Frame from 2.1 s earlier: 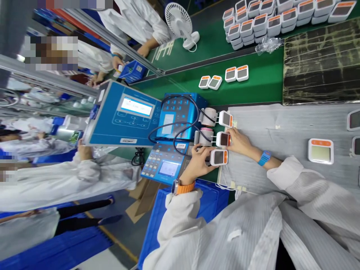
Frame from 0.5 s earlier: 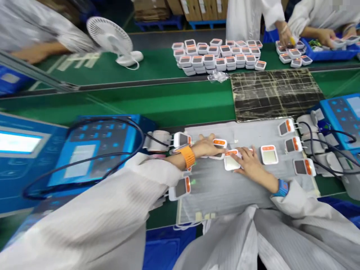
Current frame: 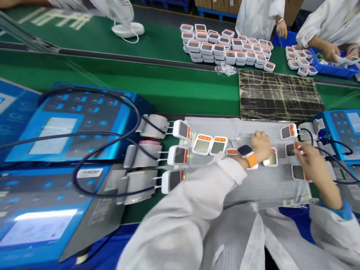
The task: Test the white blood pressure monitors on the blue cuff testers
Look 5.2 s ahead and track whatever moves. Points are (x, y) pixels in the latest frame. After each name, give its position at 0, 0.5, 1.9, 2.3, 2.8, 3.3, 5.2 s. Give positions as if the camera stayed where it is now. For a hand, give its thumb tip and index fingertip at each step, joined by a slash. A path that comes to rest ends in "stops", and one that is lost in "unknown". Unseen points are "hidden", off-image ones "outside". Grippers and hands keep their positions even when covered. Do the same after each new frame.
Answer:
white blood pressure monitor: (289, 132) (290, 130) (278, 128) (295, 148) (289, 141) (282, 133) hidden
white blood pressure monitor: (292, 149) (292, 149) (292, 149) (301, 149) (298, 141) (289, 133) hidden
left hand: (275, 148)/(265, 138) (289, 140)/(292, 124) (283, 139)/(279, 127) (293, 156)/(294, 142) (288, 147)/(293, 136) (274, 137)/(282, 128) unknown
right hand: (293, 151)/(291, 141) (292, 133)/(290, 134) (303, 153)/(299, 152) (303, 153)/(300, 152) (303, 145)/(297, 138) (287, 130)/(282, 129) unknown

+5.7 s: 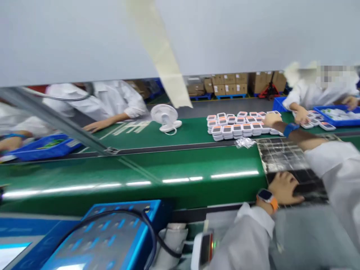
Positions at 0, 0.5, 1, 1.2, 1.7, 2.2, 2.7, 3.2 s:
white blood pressure monitor: outside outside outside outside (338, 210) (329, 139) stops
white blood pressure monitor: outside outside outside outside outside outside outside (358, 228)
left hand: (305, 200)/(301, 185) (355, 236)/(348, 228) outside outside outside/(342, 246) outside unknown

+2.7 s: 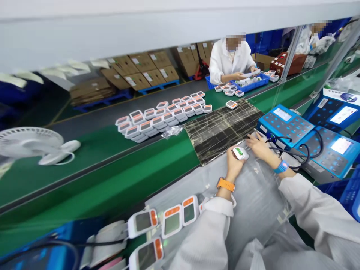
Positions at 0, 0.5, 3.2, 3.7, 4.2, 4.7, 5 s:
white blood pressure monitor: (243, 163) (241, 153) hidden hidden (243, 148) stops
white blood pressure monitor: hidden hidden (228, 199) (233, 186) (240, 170) (244, 169) (250, 164)

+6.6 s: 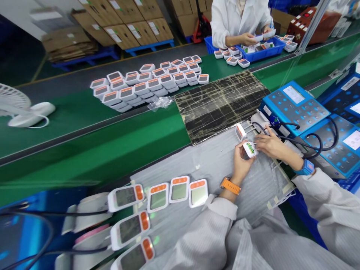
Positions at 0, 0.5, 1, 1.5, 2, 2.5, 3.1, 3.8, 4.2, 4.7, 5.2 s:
white blood pressure monitor: (249, 150) (255, 146) (255, 146) (256, 145) (254, 147) stops
white blood pressure monitor: (179, 189) (179, 189) (179, 189) (181, 185) (216, 178) (264, 171) (265, 171) (265, 170) (266, 170) (266, 170) (272, 165)
left hand: (258, 157)/(245, 143) (259, 153)/(253, 137) (215, 171)/(207, 162) (184, 185)/(171, 182) (220, 185)/(211, 170) (268, 181)/(262, 164) (269, 180)/(264, 164) (270, 179)/(264, 163) (272, 178)/(267, 162) (272, 177)/(267, 162) (278, 173)/(268, 153)
right hand: (257, 147)/(256, 151) (263, 145)/(258, 149) (254, 145)/(260, 139) (255, 143)/(262, 140) (210, 179)/(212, 180) (279, 161)/(273, 162) (272, 160)/(269, 163) (276, 166)/(273, 168) (275, 166)/(273, 170) (274, 159)/(272, 162) (279, 158)/(271, 158)

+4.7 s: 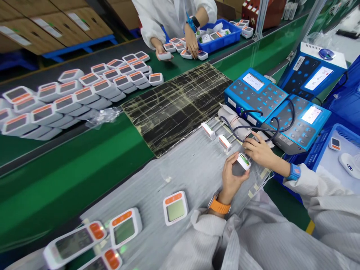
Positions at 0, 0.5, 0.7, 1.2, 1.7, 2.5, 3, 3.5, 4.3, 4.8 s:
white blood pressure monitor: (75, 243) (75, 243) (75, 243) (75, 243) (76, 246) (80, 251) (107, 248) outside outside (121, 239)
white blood pressure monitor: (101, 262) (101, 262) (101, 262) (101, 262) (101, 262) (101, 262) (101, 262) outside outside (112, 245)
white blood pressure monitor: outside outside outside outside outside outside outside outside outside (106, 249)
left hand: (247, 169)/(239, 156) (252, 164)/(238, 146) (251, 166)/(235, 151) outside/(136, 265) outside/(65, 253) outside outside outside outside outside
right hand: (246, 150)/(246, 154) (250, 149)/(244, 151) (248, 155)/(248, 148) (242, 155)/(250, 145) (93, 252)/(73, 239) (100, 254)/(86, 241) (126, 240)/(114, 236) outside outside (116, 260)/(78, 254)

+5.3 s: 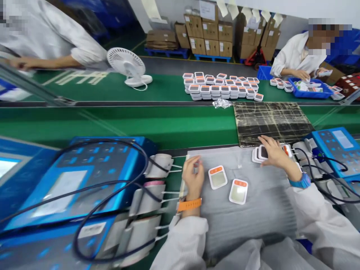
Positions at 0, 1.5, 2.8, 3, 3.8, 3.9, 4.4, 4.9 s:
white blood pressure monitor: (263, 152) (283, 104) (289, 100) hidden hidden hidden hidden hidden
white blood pressure monitor: (259, 154) (281, 107) (290, 103) hidden hidden hidden hidden hidden
white blood pressure monitor: (255, 156) (280, 110) (291, 106) hidden hidden hidden hidden hidden
white blood pressure monitor: (218, 177) (218, 177) (218, 177) (218, 177) (196, 169) (191, 168) (187, 167) (188, 167)
left hand: (199, 161)/(201, 157) (194, 162)/(197, 161) (199, 162)/(202, 162) (206, 165)/(206, 164) (179, 168)/(182, 169) (179, 166)/(181, 167) (179, 165)/(180, 166) (177, 170)/(181, 168)
right hand: (263, 164)/(257, 140) (283, 107)/(283, 102) (284, 105)/(301, 94) unknown

